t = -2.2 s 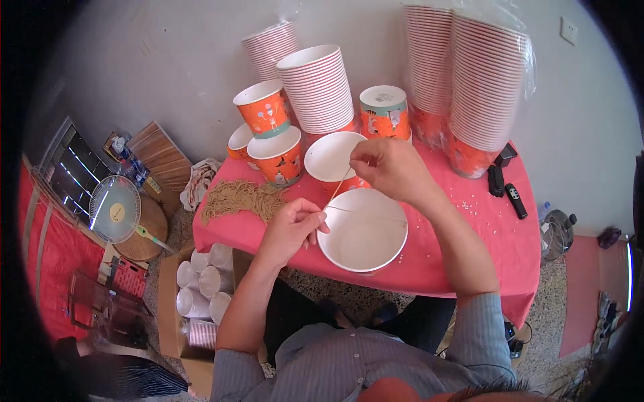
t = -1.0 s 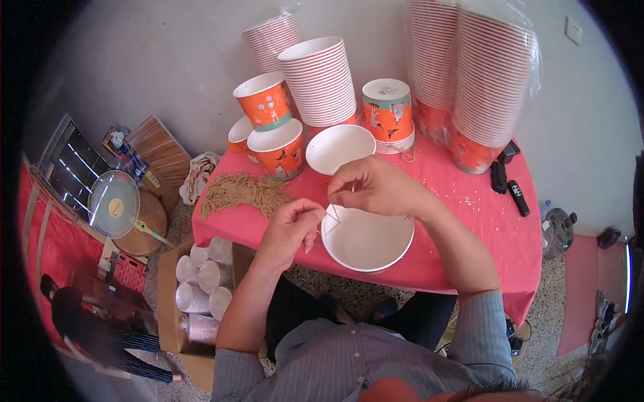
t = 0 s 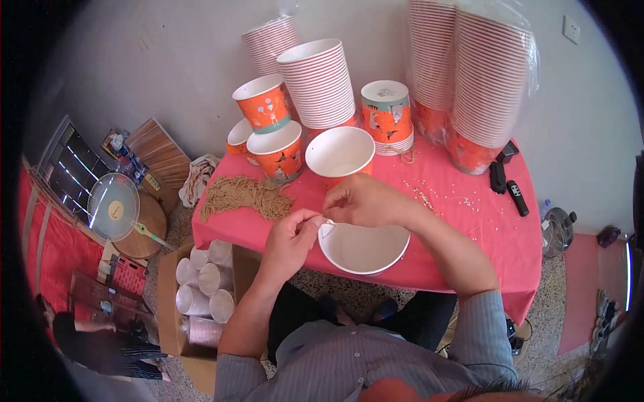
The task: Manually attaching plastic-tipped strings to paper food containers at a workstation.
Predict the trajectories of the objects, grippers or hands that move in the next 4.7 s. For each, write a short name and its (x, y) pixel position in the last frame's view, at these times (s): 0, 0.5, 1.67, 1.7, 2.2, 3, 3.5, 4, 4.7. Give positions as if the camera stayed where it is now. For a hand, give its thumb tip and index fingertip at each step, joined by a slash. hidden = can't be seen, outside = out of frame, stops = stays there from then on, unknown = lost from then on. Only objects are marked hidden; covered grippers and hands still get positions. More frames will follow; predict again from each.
left hand: (321, 220)/(326, 224) (317, 221)/(316, 215) (313, 218)/(317, 216) (313, 218)/(317, 216) (315, 216)/(321, 215) (311, 215)/(317, 216) (307, 217)/(313, 218) (312, 217)/(319, 217) (315, 216)/(322, 219)

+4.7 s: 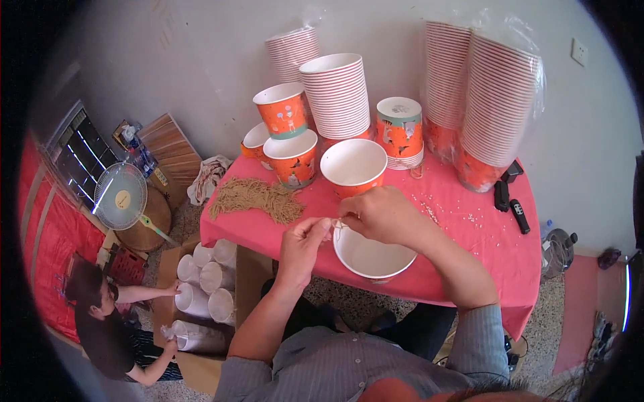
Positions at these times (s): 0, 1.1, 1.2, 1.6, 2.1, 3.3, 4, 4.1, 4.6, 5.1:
tan plastic-tipped string: (338, 224) (345, 232) (345, 232) (343, 231) (342, 234) (342, 232) (345, 236) (358, 229) (348, 225) (351, 229)
left hand: (327, 220)/(333, 224) (335, 226)/(339, 226) (336, 226)/(339, 227) (336, 227)/(339, 228) (332, 224)/(337, 224) (316, 223)/(320, 217) (336, 228)/(336, 220) (343, 229)/(340, 218) (335, 219)/(335, 212) (345, 231)/(344, 220)
right hand: (350, 221)/(350, 215) (361, 239)/(356, 232) (361, 240)/(355, 231) (358, 238)/(354, 234) (361, 240)/(357, 238) (362, 213)/(358, 212) (370, 244)/(363, 242) (362, 232)/(354, 232) (367, 240)/(359, 225) (356, 226)/(348, 230)

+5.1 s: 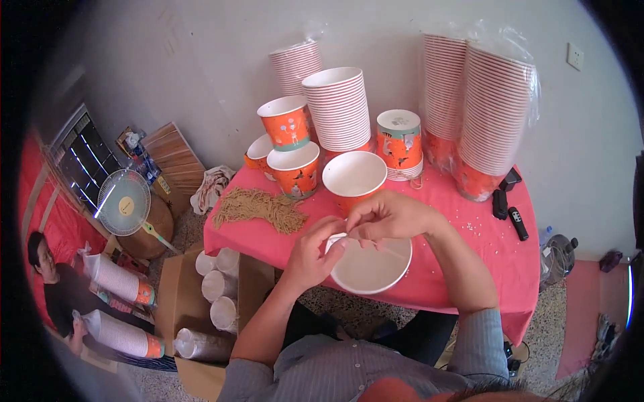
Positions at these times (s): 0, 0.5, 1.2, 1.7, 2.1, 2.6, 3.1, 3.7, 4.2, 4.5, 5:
orange paper bucket: (369, 259) (364, 232) (361, 244) (360, 242) (364, 255) (361, 253) (366, 253) (358, 229) (363, 226) (361, 223) (372, 210)
tan plastic-tipped string: (352, 238) (347, 211) (350, 216) (351, 218) (334, 238) (332, 232) (335, 230) (344, 238) (357, 253) (358, 263) (366, 248)
left hand: (347, 240)/(346, 230) (332, 234)/(335, 233) (346, 223)/(346, 219) (323, 233)/(325, 230) (326, 235)/(327, 231) (324, 235)/(333, 236) (330, 238)/(338, 238) (342, 249)/(344, 242) (337, 253)/(333, 243) (348, 258)/(347, 251) (348, 239)/(344, 231)
right hand: (357, 235)/(350, 239) (369, 204)/(367, 205) (356, 214)/(357, 215) (379, 196)/(374, 189) (337, 243)/(335, 230) (334, 226)/(337, 230) (338, 224)/(340, 228) (355, 233)/(356, 236) (396, 266)/(383, 250) (376, 287)/(366, 273) (392, 279)/(383, 268)

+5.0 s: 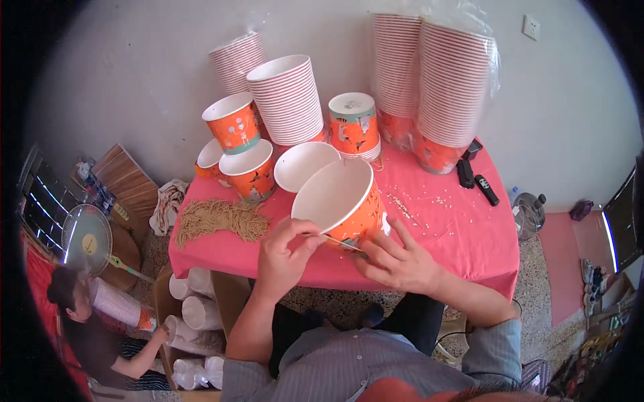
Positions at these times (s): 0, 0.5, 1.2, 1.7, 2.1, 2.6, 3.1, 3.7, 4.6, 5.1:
orange paper bucket: (340, 203) (365, 189) (356, 104) (352, 110) (354, 120) (351, 127) (351, 121) stops
orange paper bucket: (304, 165) (304, 165) (304, 165) (304, 165) (304, 165) (304, 165) (304, 165) (312, 186) stops
tan plastic-tipped string: hidden hidden hidden hidden hidden hidden hidden (244, 223) (286, 208) (298, 206)
left hand: (321, 238)/(315, 231) (309, 194)/(304, 172) (312, 244)/(310, 236) (313, 246)/(311, 239) (313, 248)/(311, 240) (314, 248)/(311, 240) (310, 245)/(308, 238) (250, 225)/(248, 223) (275, 211)/(283, 207) (295, 216)/(298, 213)
right hand: (375, 269)/(364, 260) (391, 234)/(378, 207) (374, 76)/(374, 81) (366, 77)/(367, 79) (361, 88)/(362, 88) (340, 112)/(342, 106) (312, 188)/(307, 177) (347, 201)/(334, 194) (299, 211)/(289, 205) (304, 199)/(304, 199)

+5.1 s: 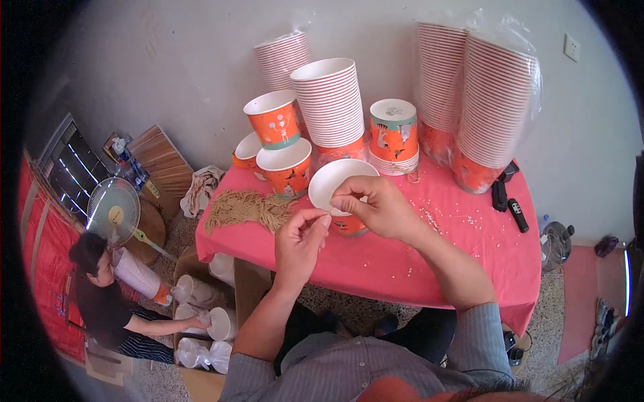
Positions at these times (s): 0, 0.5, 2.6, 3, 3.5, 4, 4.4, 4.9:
tan plastic-tipped string: (330, 209) (332, 203) (320, 237) (327, 222) (407, 184) (440, 192) (419, 231) (412, 241)
left hand: (326, 218)/(329, 216) (324, 215)/(326, 214) (306, 221)/(318, 223) (326, 220)/(328, 220) (327, 215)/(325, 205) (322, 236)/(323, 224) (348, 218)/(346, 196) (349, 212)/(345, 196)
right hand: (337, 203)/(337, 203) (342, 192)/(346, 197) (344, 212)/(350, 223) (329, 211)/(319, 209) (412, 139)/(400, 146) (441, 135)/(436, 140) (375, 187)/(373, 191) (360, 207)/(356, 206)

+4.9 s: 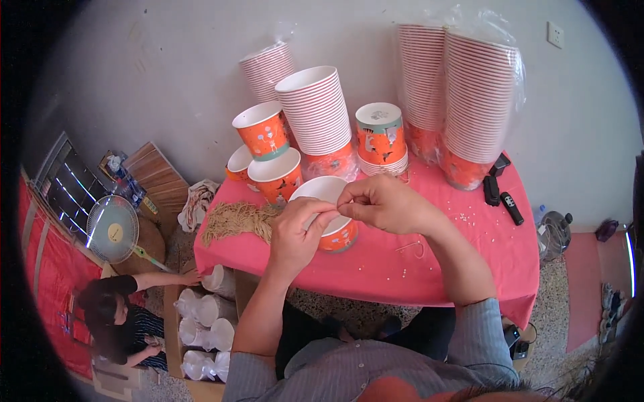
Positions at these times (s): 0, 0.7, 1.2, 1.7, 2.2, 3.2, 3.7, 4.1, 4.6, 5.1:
orange paper bucket: (326, 212) (326, 212) (322, 209) (321, 218) (317, 218) (306, 221) (306, 223) (314, 219) (308, 224) (308, 224)
tan plastic-tipped string: (401, 241) (403, 243) (407, 243) (400, 243) (382, 245) (369, 249) (372, 248) (365, 219) (369, 227) (371, 224)
left hand: (336, 217)/(331, 202) (328, 197)/(326, 217) (345, 223)/(340, 220) (302, 232)/(303, 229) (311, 230)/(311, 224) (326, 222)/(325, 213) (326, 215)/(327, 214) (314, 200)/(313, 196) (329, 195)/(335, 191) (332, 197)/(334, 202)
right hand: (346, 212)/(343, 211) (348, 208)/(345, 206) (360, 195)/(359, 192) (352, 207)/(352, 203) (343, 217)/(343, 211) (347, 216)/(343, 210) (351, 217)/(351, 213) (351, 196)/(350, 194) (338, 194)/(334, 194) (350, 198)/(342, 194)

